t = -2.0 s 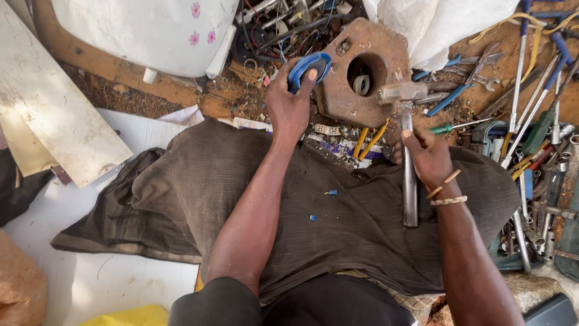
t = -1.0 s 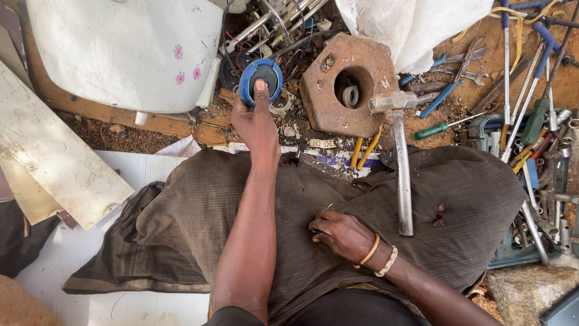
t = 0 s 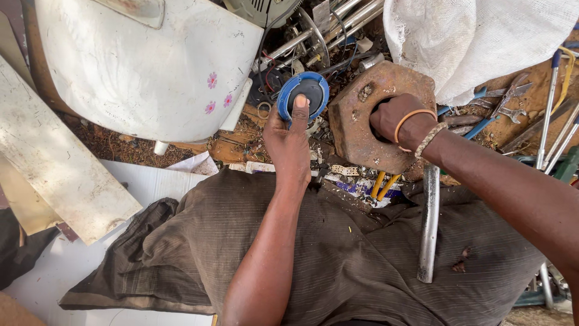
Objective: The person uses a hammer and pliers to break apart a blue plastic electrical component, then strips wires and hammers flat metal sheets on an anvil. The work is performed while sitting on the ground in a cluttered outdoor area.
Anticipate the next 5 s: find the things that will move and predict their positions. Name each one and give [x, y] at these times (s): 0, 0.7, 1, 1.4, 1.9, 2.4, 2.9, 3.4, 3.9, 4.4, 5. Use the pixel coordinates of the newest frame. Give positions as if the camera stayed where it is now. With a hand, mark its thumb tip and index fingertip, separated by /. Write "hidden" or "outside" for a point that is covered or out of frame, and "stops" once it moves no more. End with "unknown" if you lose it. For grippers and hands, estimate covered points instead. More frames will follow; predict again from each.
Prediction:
round blue plastic component with black disc: [303, 97] [304, 96] [319, 100] [320, 113] [325, 122] [318, 119] [338, 117] [331, 133] [325, 148] stops
steel-handled hammer: [431, 195] [431, 195] [431, 195] [431, 195] [431, 195] [431, 195] [431, 195] [431, 195] [433, 188] [434, 211] [405, 206]
white plastic ring: hidden hidden [395, 124] [377, 157] [377, 157] [377, 157] [377, 157] [384, 158] [381, 157] [383, 153] [378, 149]
left hand: [301, 100]/[300, 93] [305, 98]/[306, 95] [319, 99]/[320, 96] [323, 111]/[320, 107] [329, 118]/[315, 114] [320, 114]/[316, 112] [334, 117]/[335, 108] [372, 163]/[359, 119] [385, 170]/[384, 135] [375, 156]/[377, 134] [375, 156]/[374, 136]
right hand: [391, 126]/[392, 125] [392, 125]/[401, 124] [398, 130]/[414, 127] [403, 150]/[404, 151] [470, 177]/[456, 171] outside/[230, 168] [426, 228]/[430, 214] [426, 175]/[466, 159] [431, 181]/[410, 185] [428, 227]/[421, 206] [394, 222]/[393, 203]

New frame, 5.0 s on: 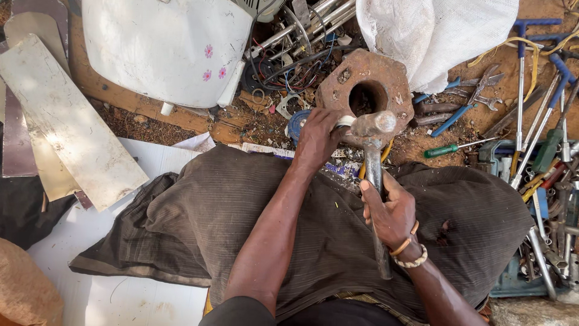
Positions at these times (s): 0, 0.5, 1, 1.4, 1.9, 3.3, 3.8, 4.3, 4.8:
steel-handled hammer: [374, 172] [396, 175] [389, 160] [401, 159] [411, 166] [395, 174] [389, 172] stops
white plastic ring: [346, 123] [347, 119] [349, 126] [351, 125] [351, 125] [344, 112] [362, 147] [291, 106] [277, 120]
small bluish metal insert: hidden hidden hidden hidden hidden hidden [364, 143] [383, 154] [383, 193]
left hand: [347, 133]/[345, 114] [346, 129]/[345, 108] [347, 135]/[345, 114] [346, 134]/[348, 117] [345, 135]/[345, 117] [338, 116]/[340, 101] [354, 146]/[357, 127] [278, 101]/[275, 91] [343, 137]/[349, 130]
right hand: [363, 185]/[364, 173] [392, 181]/[385, 172] [379, 179]/[388, 159] [386, 180]/[391, 163] [392, 182]/[397, 162] [393, 176]/[400, 162] [393, 128]/[360, 128] [398, 141]/[378, 138] [404, 180]/[373, 177]

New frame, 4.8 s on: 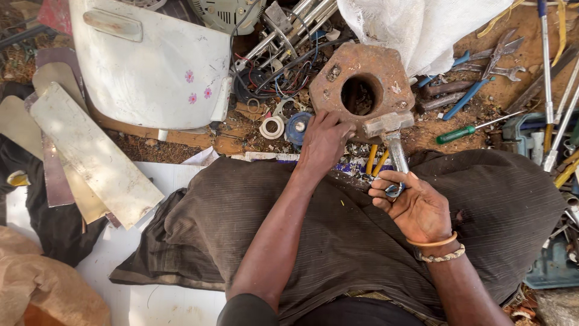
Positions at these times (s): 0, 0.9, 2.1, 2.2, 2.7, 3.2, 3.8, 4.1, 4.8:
small bluish metal insert: [394, 190] [355, 209] hidden hidden [347, 212] [349, 207] [363, 199] [359, 196] [366, 190]
left hand: [347, 135]/[352, 128] [310, 57]/[312, 52] [279, 90]/[284, 83] [280, 89]/[283, 85] [269, 99]/[267, 90] [265, 105]/[261, 104] [282, 132]/[277, 131] [354, 200]/[357, 179] [350, 201]/[357, 180]
right hand: [415, 175]/[382, 174] [352, 192]/[350, 208] [342, 197]/[343, 211] [340, 199]/[341, 214] [341, 194]/[342, 210] [346, 189]/[344, 204] [385, 168]/[344, 175] [394, 166]/[343, 172] [404, 166]/[343, 171]

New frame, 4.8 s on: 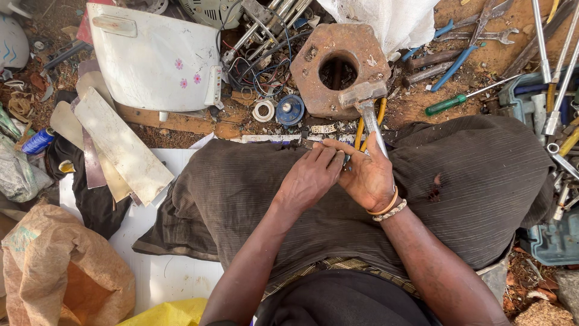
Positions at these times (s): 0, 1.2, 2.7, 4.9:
small bluish metal insert: [346, 160] [334, 164] hidden hidden
left hand: [333, 172]/[338, 152] [326, 158]/[322, 162] [306, 124]/[318, 130] unknown
right hand: [378, 133]/[325, 144] [381, 130]/[321, 139] [234, 285]/[225, 208] unknown

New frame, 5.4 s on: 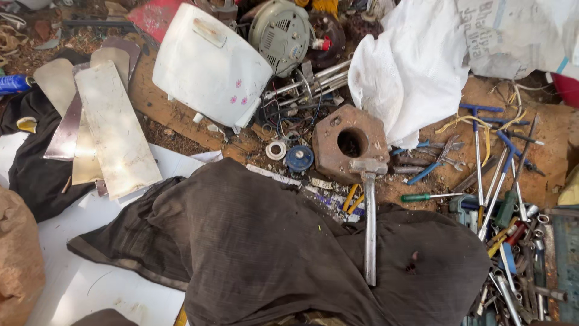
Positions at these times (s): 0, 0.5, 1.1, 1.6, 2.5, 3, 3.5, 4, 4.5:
round blue plastic component with black disc: [299, 158] [300, 159] [304, 158] [274, 123] [257, 122] [283, 141] [311, 160] [302, 144] [285, 141]
white plastic ring: [276, 149] hidden hidden hidden [429, 314] hidden hidden hidden hidden

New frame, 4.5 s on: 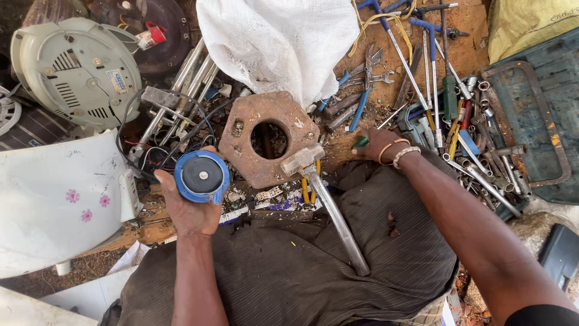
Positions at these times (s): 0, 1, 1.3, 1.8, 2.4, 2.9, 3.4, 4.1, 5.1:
round blue plastic component with black disc: [202, 176] [219, 201] [237, 208] [245, 208] [221, 205] [240, 198] [244, 188] [222, 193] [255, 199]
green-handled screwdriver: [373, 132] [308, 200] [342, 177] [310, 191] [309, 197] [294, 208] [266, 203] [340, 187] [346, 145]
left hand: [154, 177]/[207, 156] [186, 179]/[234, 168] [219, 182]/[261, 183] [242, 191]/[265, 187] [199, 186]/[236, 178] [239, 183]/[261, 175] [228, 169]/[247, 163] [195, 179]/[225, 166] [247, 179]/[265, 168]
right hand: [352, 152]/[356, 142] [315, 222]/[312, 193] [347, 197]/[345, 173] [308, 206]/[293, 187] [311, 216]/[303, 193] [282, 236]/[289, 198] [257, 216]/[279, 208] [337, 146]/[332, 148] [251, 207]/[256, 179]

